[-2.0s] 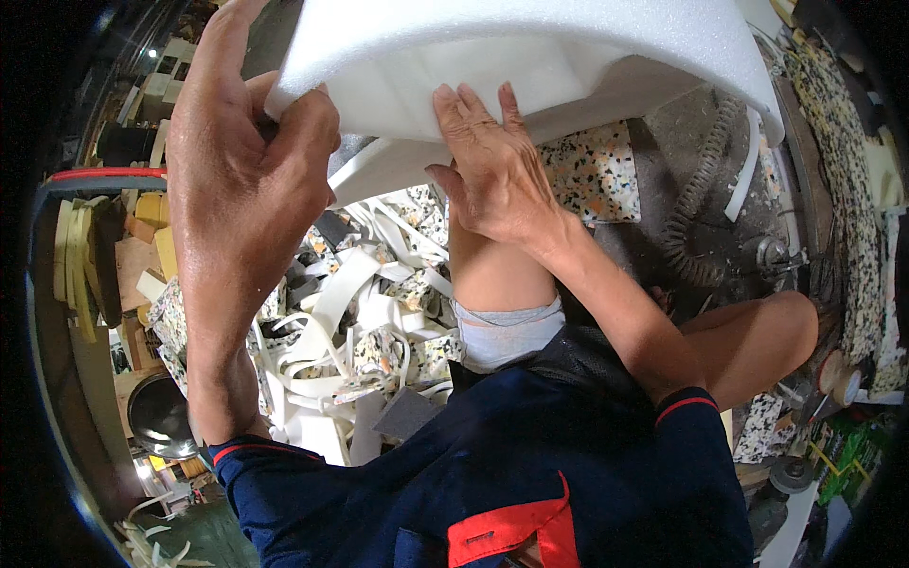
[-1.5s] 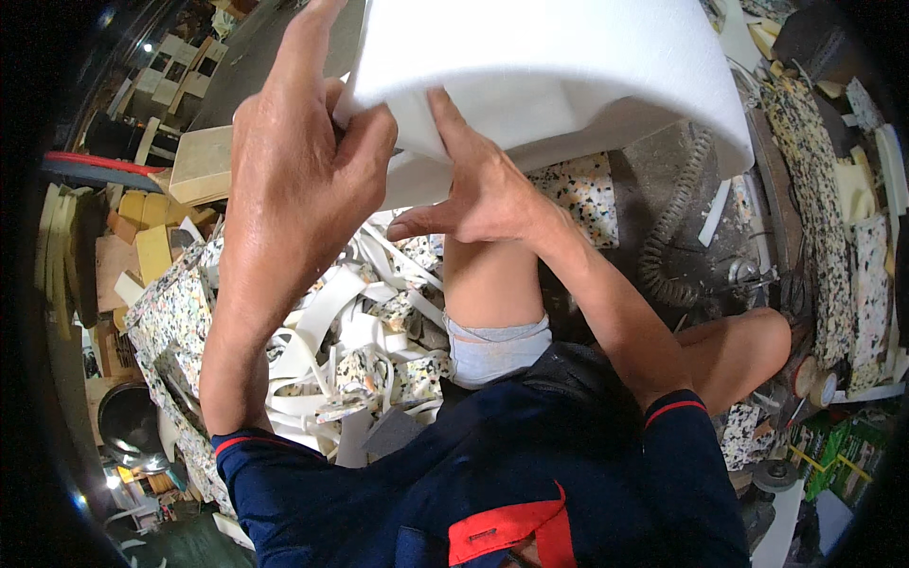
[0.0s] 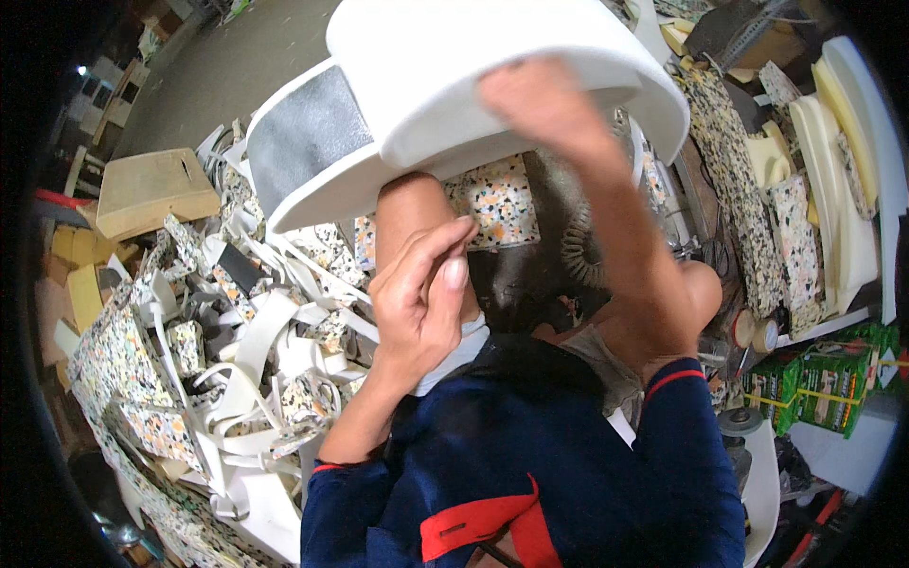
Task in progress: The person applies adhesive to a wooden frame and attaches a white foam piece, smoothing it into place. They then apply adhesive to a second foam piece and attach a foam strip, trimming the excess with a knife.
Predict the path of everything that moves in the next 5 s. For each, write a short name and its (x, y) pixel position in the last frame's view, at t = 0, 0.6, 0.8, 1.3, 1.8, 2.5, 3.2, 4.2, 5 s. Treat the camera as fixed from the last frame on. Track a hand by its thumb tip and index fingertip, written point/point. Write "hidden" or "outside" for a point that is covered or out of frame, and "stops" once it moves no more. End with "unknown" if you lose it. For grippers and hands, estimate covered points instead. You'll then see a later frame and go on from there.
foam-padded wooden frame: (412, 153) (410, 147) (412, 156) (483, 120) (467, 128) (463, 135) (450, 141) (445, 128) (423, 150)
long white foam strip: (497, 31) (482, 30) (488, 27) (495, 4) (479, 5) (462, 7) (435, 36) (165, 20) (198, 108)
left hand: (461, 256)/(461, 207) (520, 168)/(472, 73) (510, 159)/(469, 62) (531, 92)/(474, 32) (452, 52)/(430, 44) (460, 78)/(427, 98) unknown
right hand: (478, 68)/(486, 30) (563, 18)/outside (550, 22)/outside (522, 18)/outside (516, 15)/outside (540, 33)/(543, 8) outside (380, 64)/(354, 54) (413, 170)/(403, 86)

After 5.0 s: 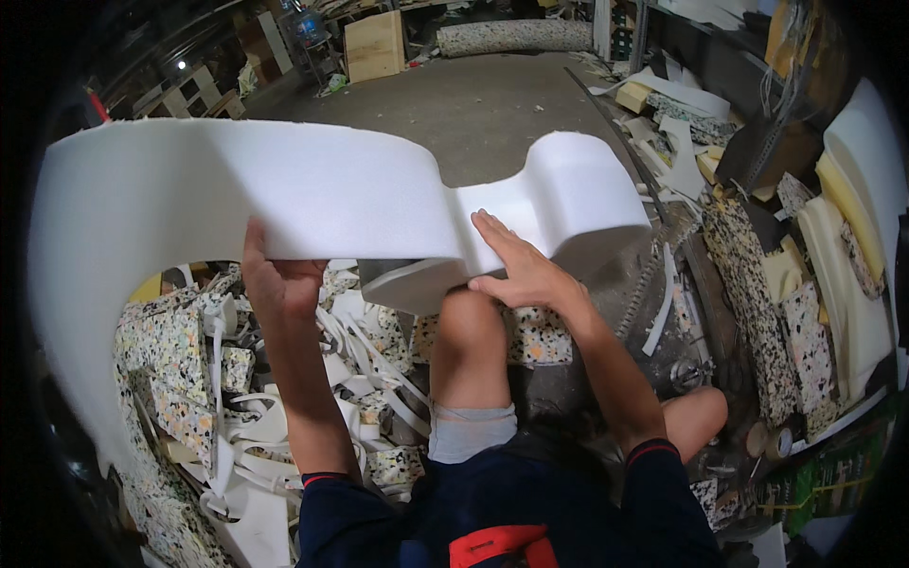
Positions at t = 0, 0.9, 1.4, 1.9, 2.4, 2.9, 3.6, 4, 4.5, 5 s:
foam-padded wooden frame: (490, 273) (444, 278) (434, 278) (429, 279) (417, 285) (419, 288) (431, 286) (434, 287) (463, 283) (461, 262)
long white foam strip: (334, 192) (330, 226) (340, 237) (342, 244) (345, 250) (369, 250) (389, 243) (389, 244) (411, 230) (398, 214)
left hand: (255, 215)/(271, 201) (237, 257)/(248, 244) (262, 273)/(273, 261) (270, 281)/(281, 272) (286, 284)/(300, 277) (325, 285)/(337, 278) (362, 283)/(376, 283) (363, 280)/(377, 277) (371, 284)/(389, 274) (348, 320)/(370, 330)
right hand: (479, 285)/(480, 220) (460, 266)/(434, 223) (448, 273)/(421, 234) (436, 279)/(417, 235) (419, 285)/(396, 242) (418, 284)/(397, 242) (422, 284)/(397, 241) (412, 292)/(384, 247) (382, 314)/(360, 279) (353, 338)/(345, 264)

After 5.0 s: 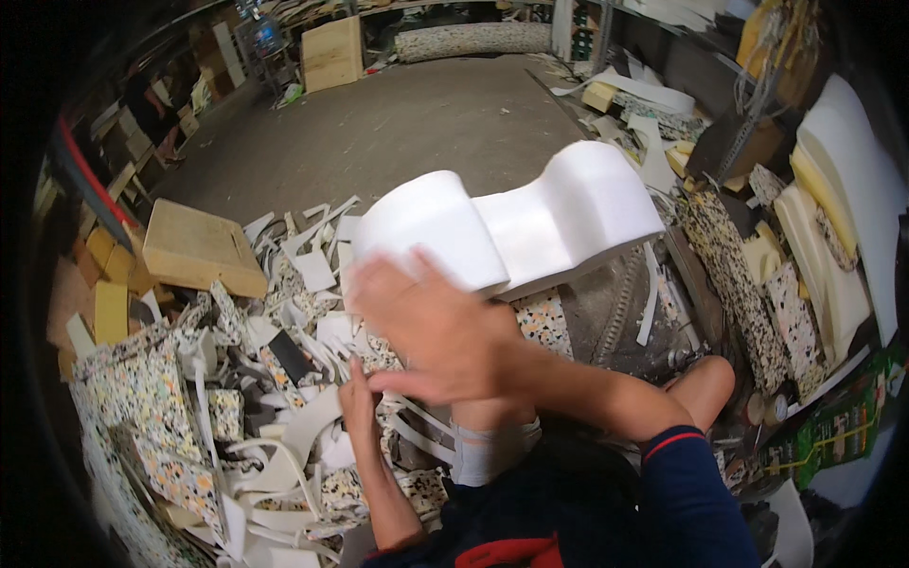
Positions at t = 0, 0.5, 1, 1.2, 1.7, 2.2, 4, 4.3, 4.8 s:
foam-padded wooden frame: (511, 277) (524, 246) (600, 237) (553, 245) (581, 224) (566, 241) (503, 268) stops
long white foam strip: (433, 227) (433, 233) (510, 206) (458, 225) (479, 193) (488, 197) (399, 222) stops
left hand: (352, 348)/(375, 356) (411, 244)/(368, 199) (513, 248)/(450, 177) (565, 179)/(528, 161) (471, 140)/(479, 137) (527, 184)/(517, 180) (526, 224)/(473, 200) (526, 233)/(480, 199) (522, 252)/(476, 218)
right hand: (393, 375)/(371, 289) (494, 221)/(454, 213) (724, 211)/(679, 182) (666, 183)/(628, 182) (629, 154)/(581, 160) (641, 180)/(620, 176) (653, 185)/(625, 181) stops

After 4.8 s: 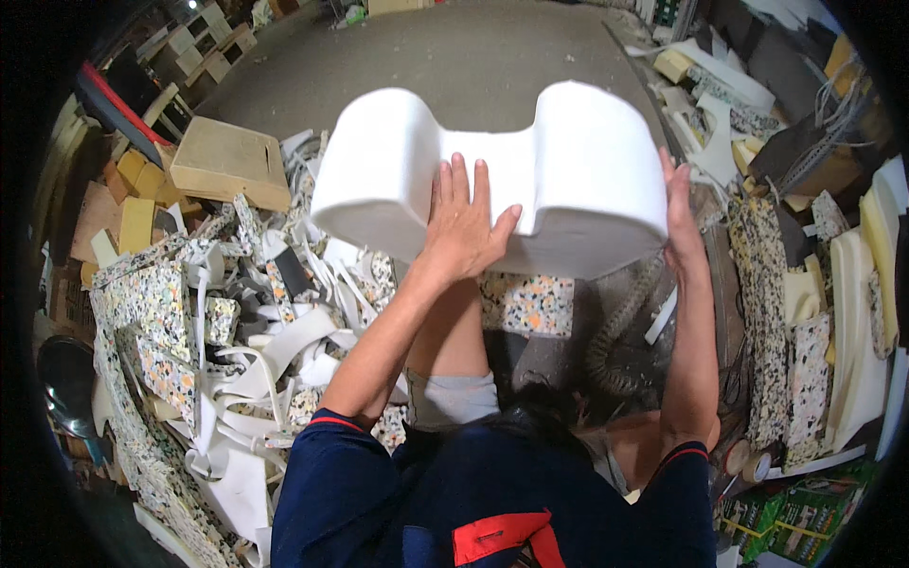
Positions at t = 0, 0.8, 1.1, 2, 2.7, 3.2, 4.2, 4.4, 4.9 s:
foam-padded wooden frame: (490, 220) (483, 228) (501, 227) (492, 221) (491, 213) (498, 206) (516, 194) (511, 193) (492, 212)
long white foam strip: (376, 156) (365, 154) (383, 148) (387, 144) (382, 150) (394, 142) (402, 143) (400, 149) (382, 165)
left hand: (513, 211)/(472, 164) (428, 248)/(429, 195) (415, 282)/(446, 245) (381, 202)/(376, 153) (448, 290)/(447, 157) (515, 131)/(546, 116) (528, 152)/(533, 124) (532, 151)/(534, 128) (533, 149)/(545, 127)
right hand: (690, 170)/(662, 161) (688, 175)/(656, 162) (699, 188)/(666, 174) (698, 186)/(664, 177) (693, 181)/(664, 173) (679, 170)/(653, 168) (648, 169)/(652, 134) (660, 196)/(663, 164) (617, 249)/(607, 241)

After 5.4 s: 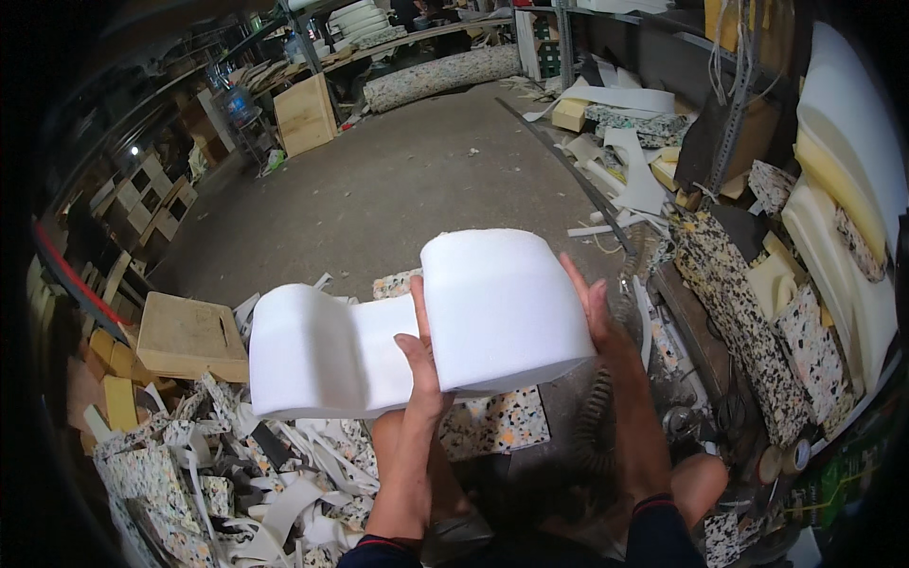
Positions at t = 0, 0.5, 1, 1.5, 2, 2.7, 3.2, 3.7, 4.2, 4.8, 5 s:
foam-padded wooden frame: (415, 362) (414, 362) (413, 361) (418, 358) (421, 355) (414, 354) (417, 356) (410, 386) (451, 334) (526, 302) (538, 309)
long white foam strip: (298, 348) (293, 351) (293, 349) (291, 353) (299, 343) (295, 349) (295, 349) (265, 380) (340, 253) (423, 234) (456, 235)
left hand: (390, 338)/(423, 280) (385, 357)/(423, 294) (440, 280)/(423, 275) (485, 297)/(467, 246) (406, 317)/(438, 278) (459, 409)/(429, 358) (454, 417)/(423, 355) (373, 471)/(365, 466) (381, 428)/(397, 429) (383, 399)/(403, 381) (370, 392)/(398, 377)
right hand: (595, 279)/(560, 260) (539, 294)/(547, 234) (531, 289)/(541, 237) (523, 281)/(539, 229) (579, 264)/(564, 244) outside outside (389, 436)/(383, 340) (406, 234)/(409, 236) (566, 204)/(567, 197) (619, 180)/(621, 173)

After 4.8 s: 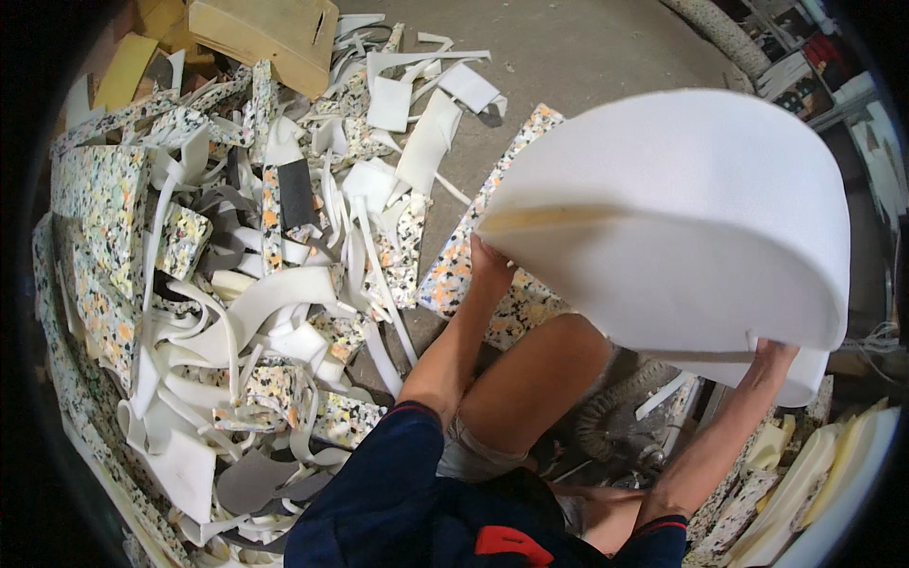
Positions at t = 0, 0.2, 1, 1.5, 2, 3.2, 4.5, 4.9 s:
foam-padded wooden frame: (675, 277) (683, 297) (740, 219) (620, 236) (613, 273) (617, 274) (617, 274) (634, 279)
long white foam strip: (696, 156) (734, 207) (725, 195) (718, 187) (674, 210) (828, 296) (814, 283) (799, 287)
left hand: (473, 229)/(501, 224) (485, 223)/(514, 224) (651, 118)/(615, 65) (446, 226)/(405, 162) (446, 249)/(416, 203) unknown
right hand: (800, 293)/(792, 277) (826, 326)/(822, 312) (848, 340)/(846, 327) (731, 243)/(731, 236) (699, 331)/(712, 328) (811, 330)/(837, 330) (791, 319)/(823, 287) (839, 334)/(828, 338)

